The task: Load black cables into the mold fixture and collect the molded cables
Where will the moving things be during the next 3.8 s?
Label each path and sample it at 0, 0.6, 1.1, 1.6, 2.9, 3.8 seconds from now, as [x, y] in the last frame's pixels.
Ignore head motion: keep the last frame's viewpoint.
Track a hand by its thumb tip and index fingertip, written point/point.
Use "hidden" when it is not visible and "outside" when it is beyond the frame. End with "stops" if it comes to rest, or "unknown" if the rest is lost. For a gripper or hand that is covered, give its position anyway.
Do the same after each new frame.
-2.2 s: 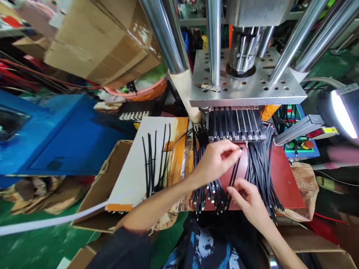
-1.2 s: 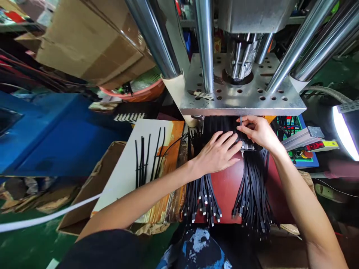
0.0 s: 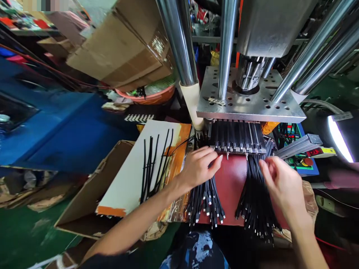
pair of black cables: hidden hidden [224, 195] [248, 193] [242, 198] [257, 136]
left hand: [220, 154]/[217, 161] [212, 178]/[205, 185] [228, 198]/[226, 210] [248, 200]/[247, 186] [253, 188]/[248, 189] [247, 128]/[245, 122]
right hand: [258, 161]/[259, 161] [245, 209]/[248, 218] [224, 223]/[230, 234] [237, 208]/[234, 216] [240, 200]/[241, 210] [256, 133]/[260, 139]

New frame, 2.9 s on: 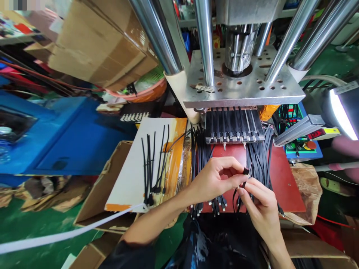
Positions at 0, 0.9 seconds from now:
pair of black cables: [240, 188] [254, 123]
left hand: [249, 178]/[245, 179] [243, 116]/[242, 109]
right hand: [239, 189]/[240, 200] [252, 120]/[258, 126]

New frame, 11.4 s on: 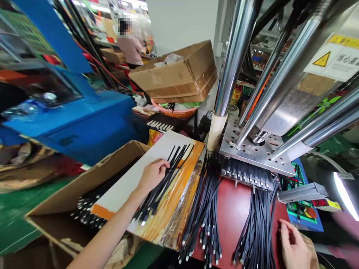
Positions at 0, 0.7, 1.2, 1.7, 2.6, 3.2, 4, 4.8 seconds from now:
row of molded black cables: hidden hidden hidden [251, 219] outside [172, 175] [169, 176] [169, 176]
left hand: [164, 166]/[169, 168] [162, 165]/[166, 160] [212, 213]/[218, 213] [220, 251]/[245, 222] outside [147, 210]/[153, 192] outside/[217, 240] [244, 258]/outside
right hand: [283, 225]/[281, 224] [258, 174]/[256, 166] [249, 150]/[250, 150] [284, 233]/[280, 236] outside [179, 162]/[186, 166] [225, 267]/outside outside

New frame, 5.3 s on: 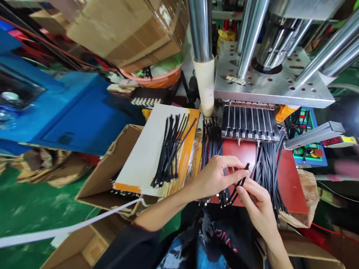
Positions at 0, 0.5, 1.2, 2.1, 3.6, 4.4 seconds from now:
pair of black cables: [239, 184] [238, 179] [227, 120] [232, 118] [228, 119] [228, 119]
pair of black cables: hidden hidden hidden hidden [241, 176] [240, 184]
left hand: [250, 172]/[250, 174] [249, 166]/[247, 172] [224, 122]/[228, 113] [234, 133]/[233, 117] [246, 200]/[238, 211] [251, 173]/[249, 177]
right hand: [239, 188]/[238, 199] [238, 178]/[244, 192] [227, 115]/[235, 124] [243, 120]/[235, 111] [238, 203]/[238, 203] [242, 184]/[238, 184]

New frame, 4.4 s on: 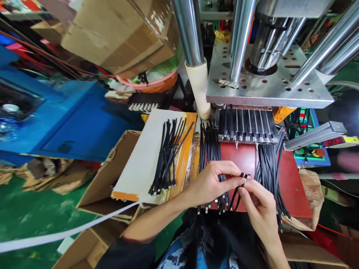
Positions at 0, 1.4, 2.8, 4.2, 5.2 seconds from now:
pair of black cables: [238, 191] [239, 120] stops
pair of black cables: hidden hidden hidden [229, 198] [252, 189]
left hand: [249, 181]/[247, 185] [240, 147]/[244, 135] [212, 165]/[208, 170] [238, 193]/[229, 203] [267, 176]/[260, 176]
right hand: [240, 191]/[236, 190] [241, 117]/[241, 114] [264, 173]/[269, 180] [228, 212]/[234, 215] [250, 187]/[248, 191]

